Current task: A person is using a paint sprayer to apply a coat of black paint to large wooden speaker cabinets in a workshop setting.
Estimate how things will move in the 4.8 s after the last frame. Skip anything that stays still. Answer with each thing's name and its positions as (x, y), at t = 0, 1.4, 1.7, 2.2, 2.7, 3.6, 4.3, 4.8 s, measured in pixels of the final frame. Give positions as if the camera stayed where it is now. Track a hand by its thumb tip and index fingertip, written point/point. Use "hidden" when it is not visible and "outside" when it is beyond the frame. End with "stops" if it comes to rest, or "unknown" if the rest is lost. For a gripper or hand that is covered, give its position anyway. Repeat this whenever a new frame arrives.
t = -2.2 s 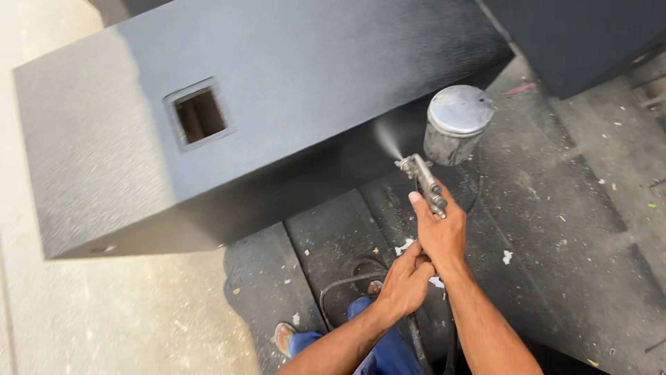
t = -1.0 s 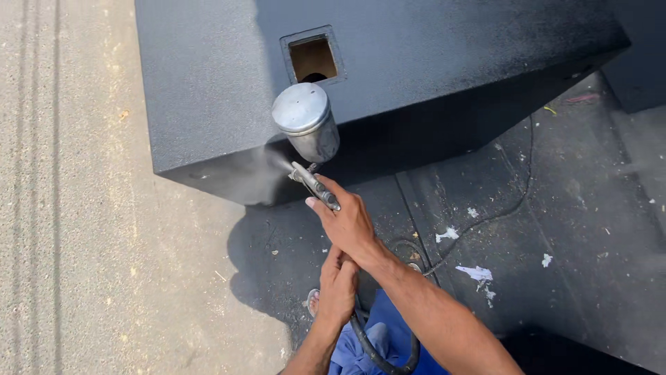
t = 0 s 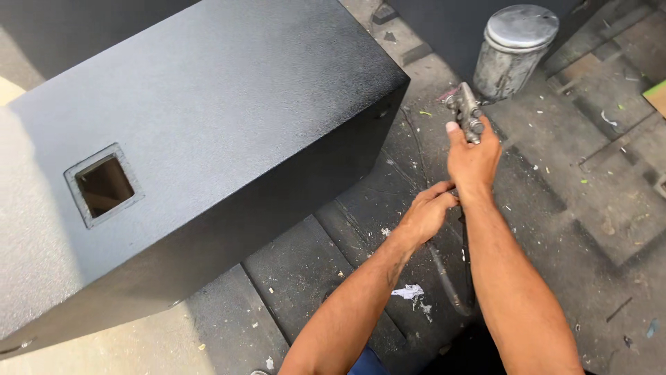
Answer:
metal paint spray gun with cup: (469, 106) (133, 367) (209, 363) outside outside (616, 244) (639, 120) (606, 27)
black rubber air hose: (450, 292) outside outside outside outside (535, 348) (553, 225) (570, 142)
left hand: (457, 200)/(461, 187) outside outside outside outside (508, 268)/(481, 285) (539, 173)/(513, 194) (539, 103)/(539, 124)
right hand: (450, 124)/(468, 116) outside outside outside outside (600, 263)/(587, 263) (627, 134)/(609, 144) (605, 41)/(591, 53)

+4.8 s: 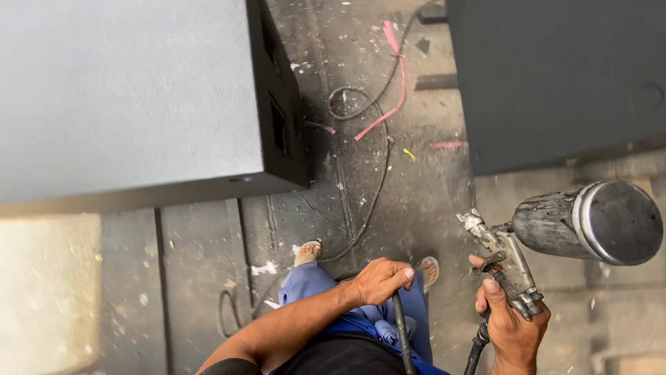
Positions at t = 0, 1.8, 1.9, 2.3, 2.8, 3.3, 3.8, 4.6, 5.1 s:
metal paint spray gun with cup: (510, 255) (482, 30) (488, 38) (507, 63) (537, 102) (573, 148) (458, 139) (354, 170) (346, 183)
black rubber air hose: (403, 339) (625, 190) (589, 163) (552, 205) outside outside (570, 187) (460, 243) (419, 222)
left hand: (412, 272)/(405, 289) (564, 238)/(557, 237) (576, 236)/(548, 245) (506, 284)/(502, 290) (557, 277)/(558, 270) outside (525, 186)/(489, 182) (411, 230)/(383, 224) (378, 226)/(364, 220)
right hand: (489, 275)/(479, 269) (565, 60)/(528, 57) unknown

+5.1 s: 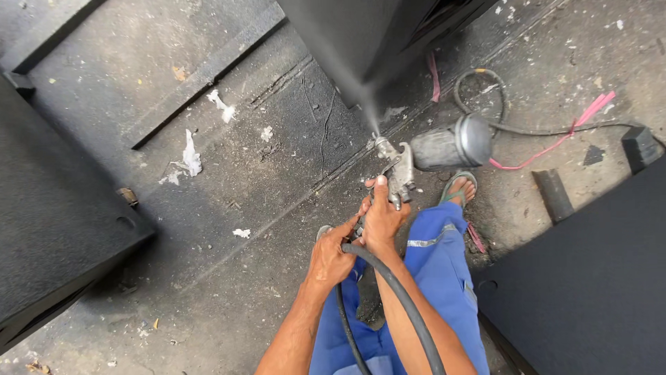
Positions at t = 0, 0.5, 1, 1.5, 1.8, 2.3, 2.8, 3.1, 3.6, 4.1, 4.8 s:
metal paint spray gun with cup: (404, 165) (384, 151) (459, 123) (536, 63) (571, 44) (509, 83) (416, 140) (444, 121) (558, 55) (620, 21) (486, 116)
black rubber air hose: (404, 297) (417, 268) (486, 243) (534, 205) (567, 187) (537, 228) (472, 273) (499, 256) (582, 209) (616, 188) (563, 268)
left hand: (366, 241)/(362, 216) (376, 219)/(374, 208) (446, 195)/(448, 189) (502, 147)/(504, 143) (533, 129)/(540, 111) (507, 167)/(499, 158) (443, 214)/(438, 204) (466, 196)/(462, 182) (543, 149)/(538, 134) (573, 131)/(570, 109) (520, 194)/(514, 193)
right hand: (382, 177)/(367, 184) (375, 161)/(377, 168) (449, 131)/(457, 125) (526, 76)/(534, 67) (560, 55)/(571, 46) (502, 98)/(510, 84) (419, 155)/(421, 140) (444, 133)/(446, 119) (551, 72)/(557, 61) (611, 34)/(618, 22) (486, 135)/(489, 118)

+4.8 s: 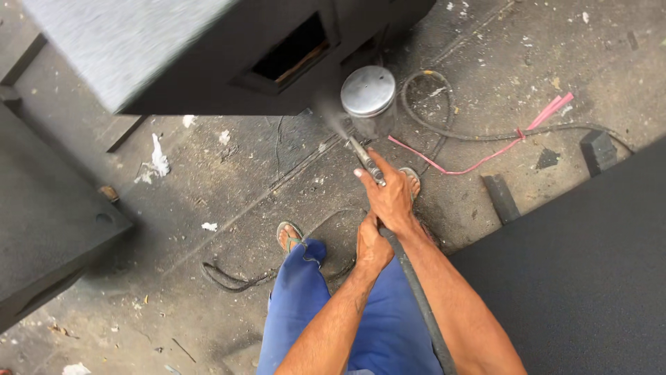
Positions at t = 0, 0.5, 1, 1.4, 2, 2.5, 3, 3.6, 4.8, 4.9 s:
metal paint spray gun with cup: (362, 151) (326, 163) (440, 92) (524, 43) (446, 102) (307, 183) (436, 110) outside (331, 172) (361, 151)
black rubber air hose: (418, 292) (395, 303) (478, 263) (518, 244) (514, 279) (413, 326) (514, 286) (601, 231) (474, 329) (495, 318)
left hand: (393, 223)/(395, 219) (356, 226)/(365, 227) (453, 192)/(444, 182) (496, 158)/(487, 147) (480, 200)/(464, 191) (375, 255)/(368, 246) (469, 213)/(454, 199) (553, 162)/(562, 122) (413, 251)/(398, 241) (441, 242)/(421, 229)
right hand: (358, 170)/(368, 152) (325, 183)/(334, 161) (429, 117)/(442, 100) (508, 59)/(525, 44) (436, 128)/(450, 104) (311, 212)/(317, 182) (425, 138)/(434, 114) (604, 8)/outside (331, 202)/(337, 166) (362, 185)/(369, 149)

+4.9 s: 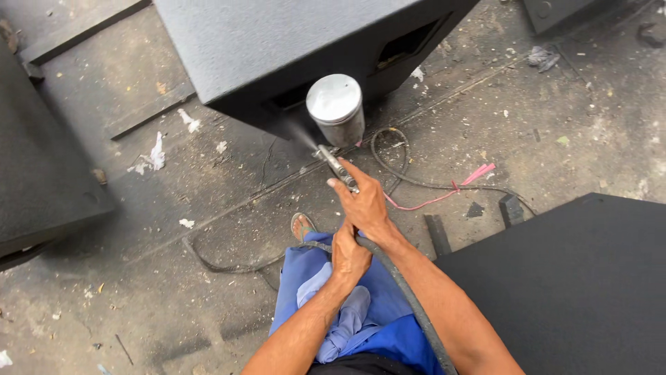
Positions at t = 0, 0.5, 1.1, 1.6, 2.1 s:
metal paint spray gun with cup: (333, 160) (453, 119) (485, 99) (336, 173) (330, 161)
black rubber air hose: (404, 286) (483, 265) (512, 260) (412, 300) (409, 300)
left hand: (376, 232)/(366, 224) (447, 209)/(447, 194) (470, 211)/(474, 182) (387, 251)/(375, 239) (381, 243)/(370, 229)
right hand: (330, 181)/(338, 161) (438, 137)/(449, 124) (470, 125)/(483, 111) (333, 195)/(339, 173) (329, 185)/(338, 159)

